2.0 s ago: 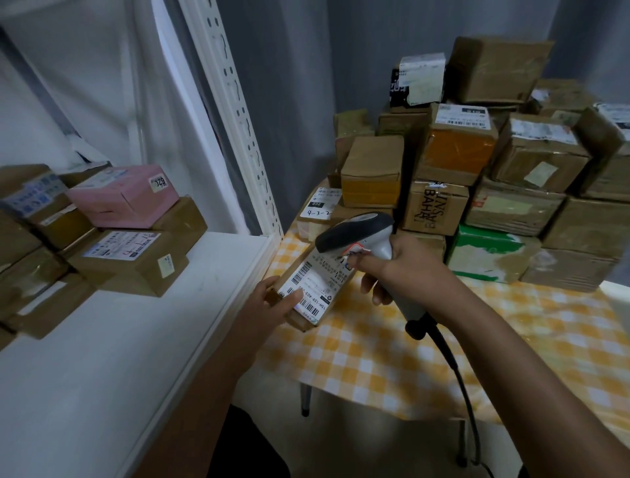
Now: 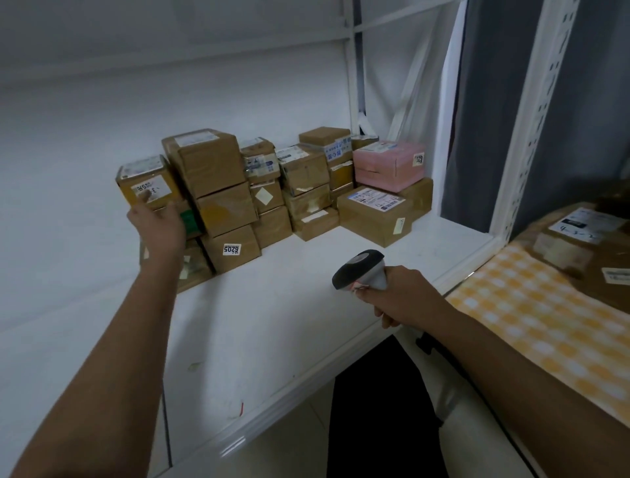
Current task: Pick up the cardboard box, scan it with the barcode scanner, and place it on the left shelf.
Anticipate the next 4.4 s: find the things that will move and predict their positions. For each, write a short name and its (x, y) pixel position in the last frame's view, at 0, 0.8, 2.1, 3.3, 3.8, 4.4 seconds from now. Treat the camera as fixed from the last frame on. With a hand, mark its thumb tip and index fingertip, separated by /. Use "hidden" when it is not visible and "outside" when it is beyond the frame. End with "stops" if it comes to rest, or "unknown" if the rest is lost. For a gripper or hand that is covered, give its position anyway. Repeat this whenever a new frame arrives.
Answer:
corded barcode scanner: (366, 275) outside outside outside stops
yellow-taped box with red handwriting: outside outside (551, 287) (579, 282) (582, 281) (574, 282)
left hand: (168, 202)/(147, 195) (604, 253)/(585, 227) (509, 269)/(493, 269) (526, 281)/(529, 272) (525, 279)/(532, 270) (529, 280)/(507, 254)
right hand: (354, 289)/(369, 303) outside outside outside outside outside

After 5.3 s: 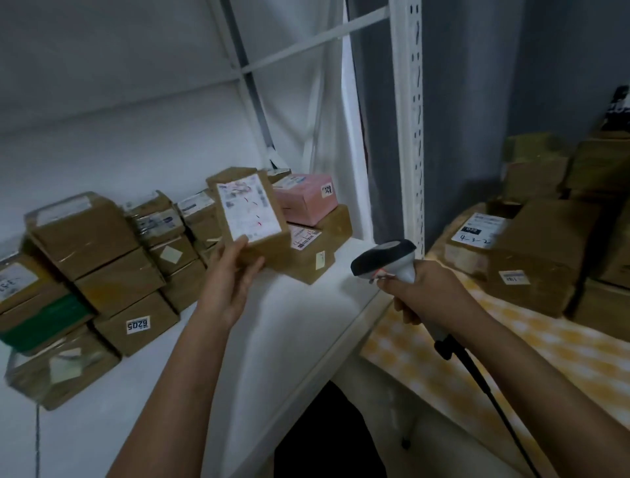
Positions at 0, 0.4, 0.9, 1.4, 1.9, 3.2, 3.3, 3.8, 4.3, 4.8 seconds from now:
corded barcode scanner: (394, 264) (401, 270) (394, 277) (496, 288) outside outside outside (604, 332) (614, 321) (605, 294)
yellow-taped box with red handwriting: (248, 212) (197, 187) (191, 187) (198, 190) stops
long brown box with large barcode label: (541, 251) (541, 251) (541, 251) (541, 251) (541, 251) (464, 300) (465, 295) (447, 289) (438, 263) (458, 267)
left hand: (245, 240)/(242, 235) (190, 182)/(191, 194) (213, 201)/(202, 193) (391, 264)/(397, 251) (589, 268)/(532, 227) (487, 330)/(439, 272) (472, 311)/(428, 268) (433, 318)/(416, 289) (441, 304)/(406, 275) (455, 313)/(412, 275)
right hand: (377, 275)/(390, 289) (386, 283)/(397, 296) (381, 291)/(395, 308) (476, 300)/(495, 328) outside (602, 342)/(604, 367) (604, 341)/(603, 368) (568, 332)/(566, 359) (573, 327)/(572, 352) (564, 297)/(557, 308)

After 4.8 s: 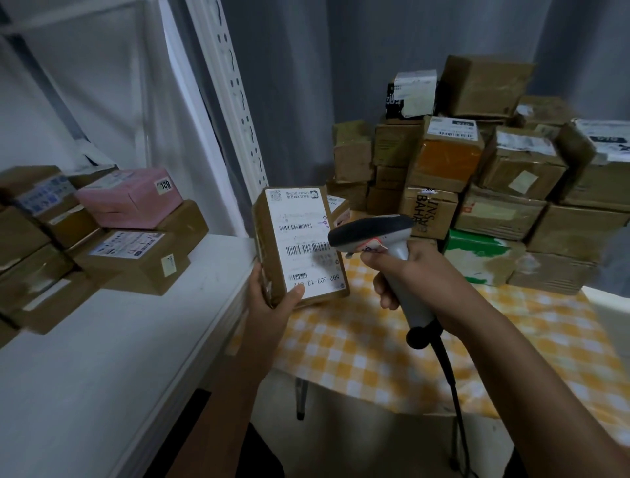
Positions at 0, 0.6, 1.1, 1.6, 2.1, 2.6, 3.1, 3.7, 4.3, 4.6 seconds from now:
corded barcode scanner: (386, 243) (385, 243) (388, 244) (396, 243) (385, 242) (318, 257) (305, 272) (308, 282) (408, 266) (426, 265)
long brown box with large barcode label: (300, 244) (303, 243) (304, 244) (306, 244) (290, 251) (65, 275) (79, 300) (83, 295) (107, 291) (107, 291)
small box labelled 032: (338, 209) (338, 209) (338, 209) (338, 209) (338, 209) (338, 209) (338, 209) (338, 209) (338, 209) (327, 217)
left hand: (301, 286)/(262, 260) (303, 286)/(264, 256) (304, 287)/(264, 256) (305, 287)/(265, 255) (272, 275)/(268, 267) (61, 305)/(66, 303) (122, 301)/(43, 297) (124, 308)/(66, 285) (330, 247)/(309, 214) (336, 225)/(301, 195)
right hand: (362, 251)/(362, 262) (362, 253)/(359, 261) (365, 254)/(366, 267) (371, 254)/(376, 270) (361, 251)/(358, 260) (298, 268)/(298, 276) (287, 285)/(287, 292) (291, 295)/(293, 307) (390, 275)/(394, 291) (406, 271)/(406, 287)

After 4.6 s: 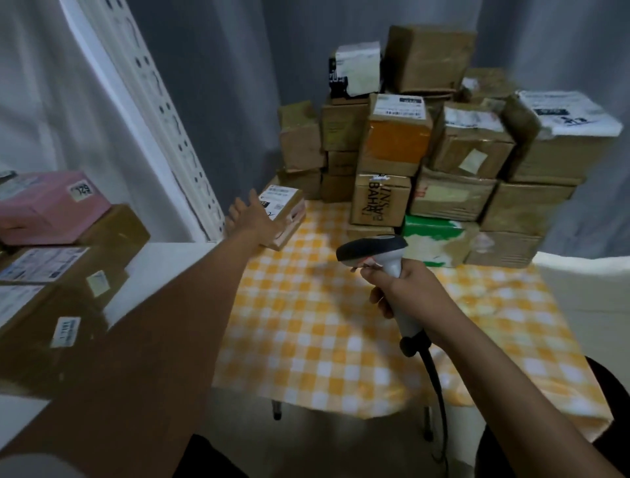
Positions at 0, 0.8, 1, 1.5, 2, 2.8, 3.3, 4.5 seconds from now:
corded barcode scanner: (383, 258) (364, 264) (366, 268) (380, 262) (366, 253) (321, 236) (320, 238) (158, 221)
small box labelled 032: (279, 212) (245, 288) (251, 308) (278, 311) (252, 274) (240, 285) (244, 285) outside
left hand: (290, 219)/(248, 189) (277, 307)/(237, 271) (284, 290)/(261, 274) (298, 318)/(295, 289) (288, 290)/(272, 275) (288, 288)/(270, 276) (287, 290)/(270, 276) outside
right hand: (364, 267)/(366, 284) (344, 273)/(346, 287) (345, 278)/(349, 293) (360, 273)/(361, 288) (346, 267)/(348, 285) (299, 248)/(305, 270) (297, 248)/(301, 264) (144, 245)/(168, 250)

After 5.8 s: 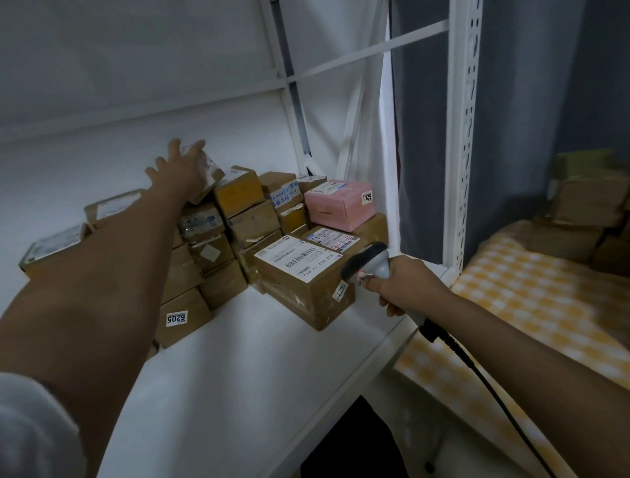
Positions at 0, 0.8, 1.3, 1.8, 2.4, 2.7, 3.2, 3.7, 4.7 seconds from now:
corded barcode scanner: (371, 264) (383, 261) (417, 256) outside outside outside outside outside outside
small box labelled 032: (202, 172) (174, 178) (178, 188) stops
orange-taped box labelled 010: outside outside outside outside outside outside (583, 246) (520, 329) (528, 311)
left hand: (200, 173)/(201, 144) (205, 192)/(213, 187) (308, 211)/(321, 196) outside outside outside (607, 272)/(557, 216) (527, 319)/(488, 284) (542, 341)/(498, 297)
right hand: (358, 275)/(375, 286) (368, 274)/(385, 285) (402, 273)/(416, 288) outside outside outside outside outside outside

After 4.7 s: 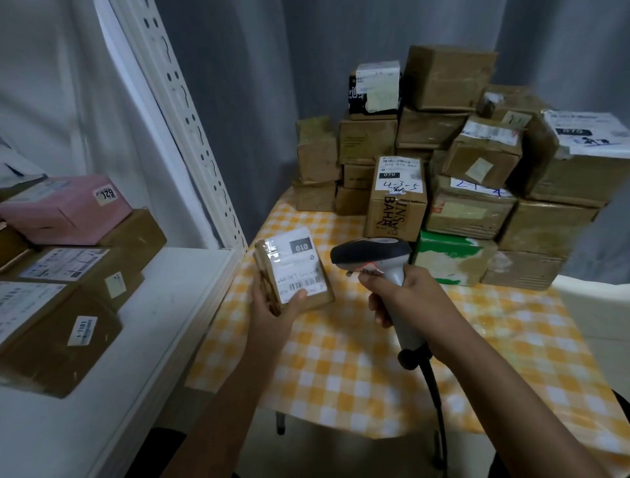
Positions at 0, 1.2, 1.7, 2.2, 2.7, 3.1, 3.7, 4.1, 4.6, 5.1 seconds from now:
corded barcode scanner: (383, 262) (393, 266) (413, 270) (392, 256) (192, 269) (158, 319) (216, 287) (229, 278) (229, 278) (225, 289)
orange-taped box labelled 010: (293, 269) (311, 259) (315, 258) (287, 259) outside outside outside (12, 243) (7, 251) (7, 251)
left hand: (301, 294)/(266, 267) (333, 289)/(291, 268) (338, 284)/(296, 267) (311, 289)/(275, 265) (0, 269)/outside outside outside (1, 240)/outside (74, 277)/outside (72, 322)/outside
right hand: (360, 273)/(365, 290) (371, 276)/(374, 293) (390, 281)/(392, 299) (366, 271)/(369, 288) (176, 293)/(187, 309) (144, 345)/(160, 354) (200, 309)/(215, 316) (217, 298)/(226, 306) (217, 299)/(228, 308) (209, 309)/(223, 319)

